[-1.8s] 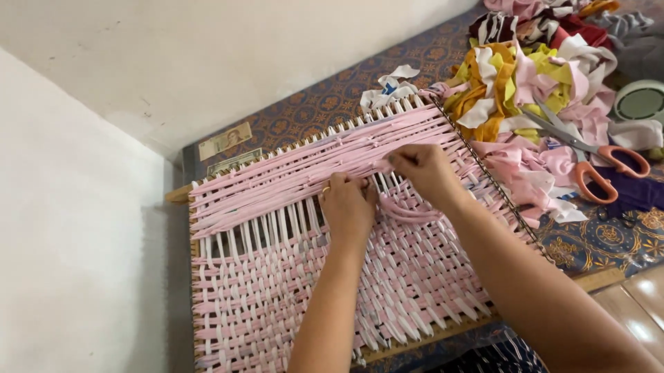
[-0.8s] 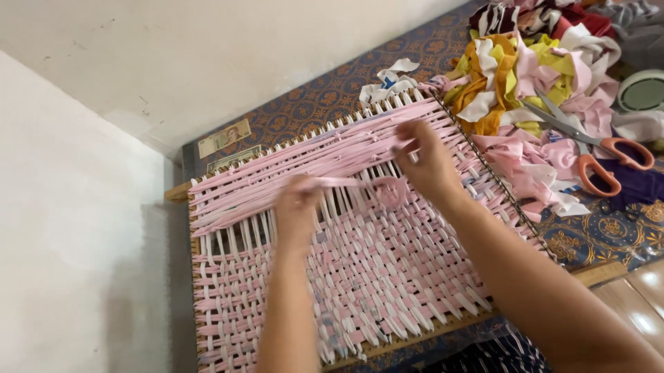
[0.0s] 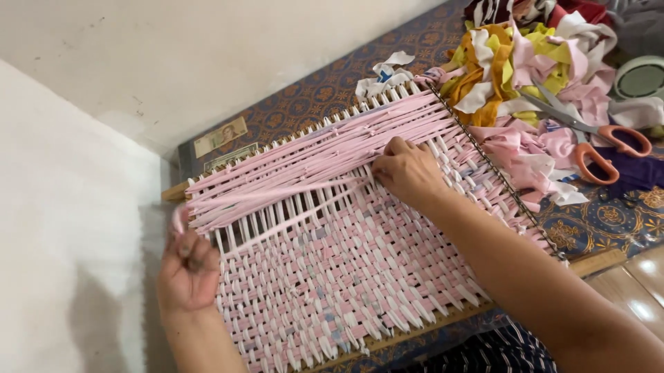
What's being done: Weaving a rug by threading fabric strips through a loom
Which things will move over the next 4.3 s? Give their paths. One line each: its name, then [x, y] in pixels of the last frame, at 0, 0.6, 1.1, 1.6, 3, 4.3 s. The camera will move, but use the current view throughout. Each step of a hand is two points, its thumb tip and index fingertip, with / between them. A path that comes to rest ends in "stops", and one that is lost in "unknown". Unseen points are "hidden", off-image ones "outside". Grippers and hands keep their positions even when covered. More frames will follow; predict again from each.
pink fabric weaving strip: [254, 198] [272, 256] [272, 259] [268, 243] [270, 217] [386, 203]
left hand: [189, 236]/[192, 209] [190, 299]/[220, 252] [190, 307]/[212, 295] [187, 288]/[200, 267] [192, 242]/[186, 237] [357, 185]/[353, 184]
right hand: [373, 174]/[374, 168] [399, 174]/[398, 167] [399, 165]/[403, 164] [387, 175]/[393, 174] [440, 137]/[433, 131] [373, 162]/[369, 152]

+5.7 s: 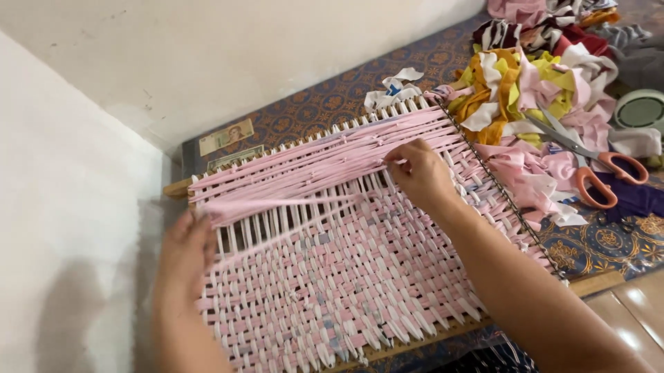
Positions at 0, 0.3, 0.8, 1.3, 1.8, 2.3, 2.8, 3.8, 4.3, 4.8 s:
pink fabric weaving strip: [265, 205] [277, 204] [268, 224] [360, 172] [376, 217] [377, 220] [294, 190] [269, 219] [360, 218] [364, 221]
left hand: [205, 216]/[209, 218] [220, 212]/[230, 226] [196, 241]/[201, 249] [310, 172]/[313, 173] [354, 200]/[350, 197] [350, 204]/[347, 193] [255, 197]/[252, 189] [232, 223]/[226, 212] [337, 201]/[334, 203] [335, 203]/[336, 197]
right hand: [390, 169]/[389, 161] [374, 194]/[376, 187] [375, 188]/[379, 186] [354, 145]/[339, 152] [356, 187]/[360, 174] [358, 195]/[358, 179] [386, 166]/[386, 149] [321, 188]/[310, 155] [342, 179]/[344, 186] [344, 200]/[346, 197]

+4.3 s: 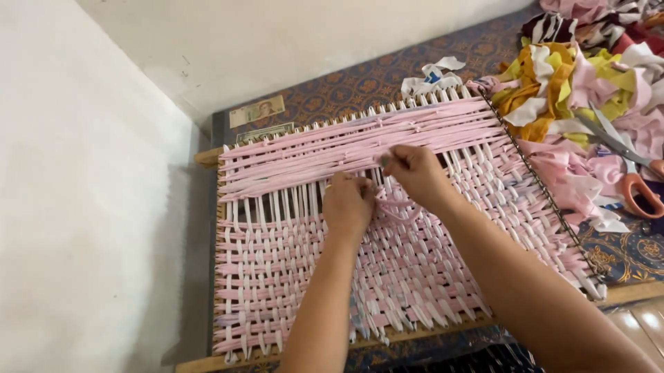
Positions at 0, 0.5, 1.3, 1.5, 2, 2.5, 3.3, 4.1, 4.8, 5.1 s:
pink fabric weaving strip: [396, 206] [396, 212] [303, 176] [301, 185] [297, 158] [293, 216] [386, 203] [377, 209] [287, 188] [298, 222]
left hand: [372, 188]/[368, 190] [368, 190]/[369, 184] [240, 172]/[239, 173] [256, 187]/[258, 183] [232, 152]/[229, 148] [235, 232]/[239, 223] [358, 179]/[357, 175] [361, 192]/[360, 179] [224, 185]/[219, 170] [246, 226]/[248, 212]
right hand: [383, 165]/[384, 172] [378, 188]/[380, 185] [407, 150]/[406, 137] [399, 165]/[398, 157] [387, 192]/[386, 184] [387, 195]/[388, 189] [384, 129]/[383, 139] [368, 191]/[363, 174] [389, 162]/[388, 151] [379, 185]/[377, 180]

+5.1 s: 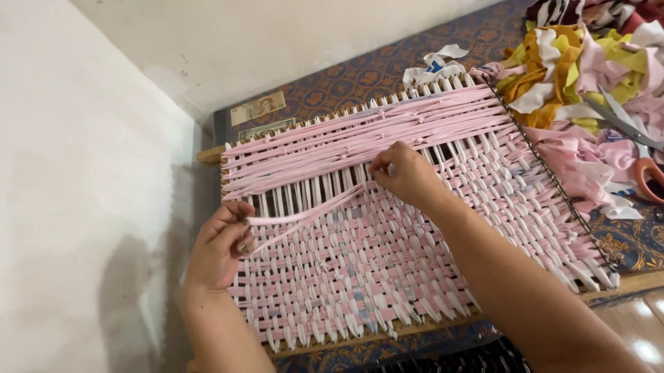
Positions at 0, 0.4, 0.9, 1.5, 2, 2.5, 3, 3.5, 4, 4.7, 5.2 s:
pink fabric weaving strip: [296, 218] [288, 211] [333, 152] [378, 197] [372, 198] [305, 179] [283, 194] [289, 180] [365, 200] [361, 203] [316, 180]
left hand: [244, 223]/[245, 209] [228, 225]/[227, 215] [314, 139]/[319, 133] [357, 182]/[353, 181] [356, 191]/[353, 177] [257, 169]/[265, 174] [223, 201]/[225, 207] [275, 185]/[276, 181] [344, 189]/[339, 187] [337, 196]/[343, 189] [296, 180]/[292, 173]
right hand: [377, 176]/[375, 172] [377, 191]/[380, 188] [344, 148]/[336, 155] [369, 161]/[365, 154] [363, 184]/[360, 171] [382, 150]/[380, 139] [369, 173]/[370, 169] [322, 185]/[311, 158] [354, 147]/[373, 165] [349, 186]/[345, 171] [361, 159]/[360, 142]

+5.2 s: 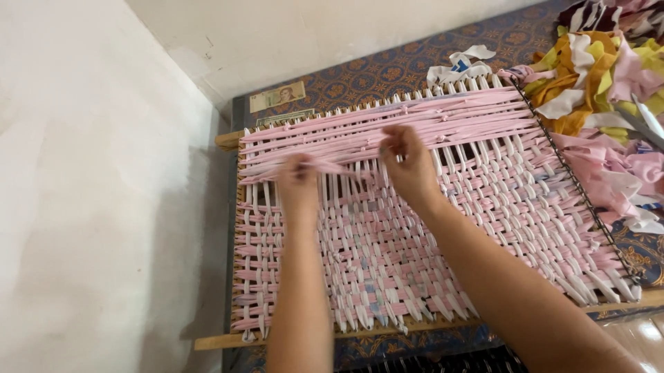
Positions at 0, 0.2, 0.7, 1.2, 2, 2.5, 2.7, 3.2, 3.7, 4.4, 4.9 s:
pink fabric weaving strip: [334, 168] [296, 170] [298, 196] [310, 156] [348, 169] [350, 176] [343, 172] [290, 169] [293, 169] [345, 166] [344, 179]
left hand: [314, 166]/[311, 159] [247, 161]/[234, 154] [251, 201]/[250, 193] [297, 142]/[290, 129] [344, 187]/[345, 180] [347, 182]/[338, 175] [342, 177]/[334, 176] [253, 164]/[250, 168] [287, 173]/[276, 170] [340, 182]/[341, 178] [339, 183]/[336, 175]
right hand: [383, 150]/[383, 132] [393, 142]/[391, 130] [369, 179]/[372, 175] [320, 150]/[315, 160] [354, 173]/[352, 165] [357, 185]/[348, 181] [358, 184]/[345, 179] [363, 170]/[365, 167] [315, 174]/[304, 168] [351, 170]/[352, 164] [351, 184]/[348, 181]

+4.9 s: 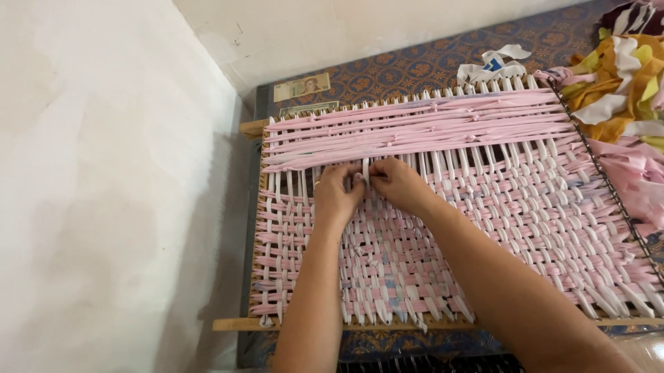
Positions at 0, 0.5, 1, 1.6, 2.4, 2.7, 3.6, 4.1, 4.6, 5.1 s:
pink fabric weaving strip: [366, 180] [311, 178] [313, 177] [365, 180] [351, 168] [342, 172] [311, 183] [322, 171] [353, 168] [341, 180]
left hand: [361, 183]/[358, 175] [266, 170]/[266, 180] [283, 167]/[286, 176] [348, 179]/[344, 177] [349, 186]/[345, 167] [337, 174]/[334, 171] [279, 179]/[280, 190] [317, 163]/[321, 174] [340, 183]/[339, 180] [339, 191]/[338, 187]
right hand: [374, 185]/[370, 182] [379, 169]/[380, 165] [370, 181]/[376, 179] [365, 151]/[359, 150] [358, 175]/[354, 160] [373, 156]/[368, 138] [353, 175]/[349, 172] [327, 186]/[321, 166] [356, 151]/[347, 155] [346, 184]/[347, 183]

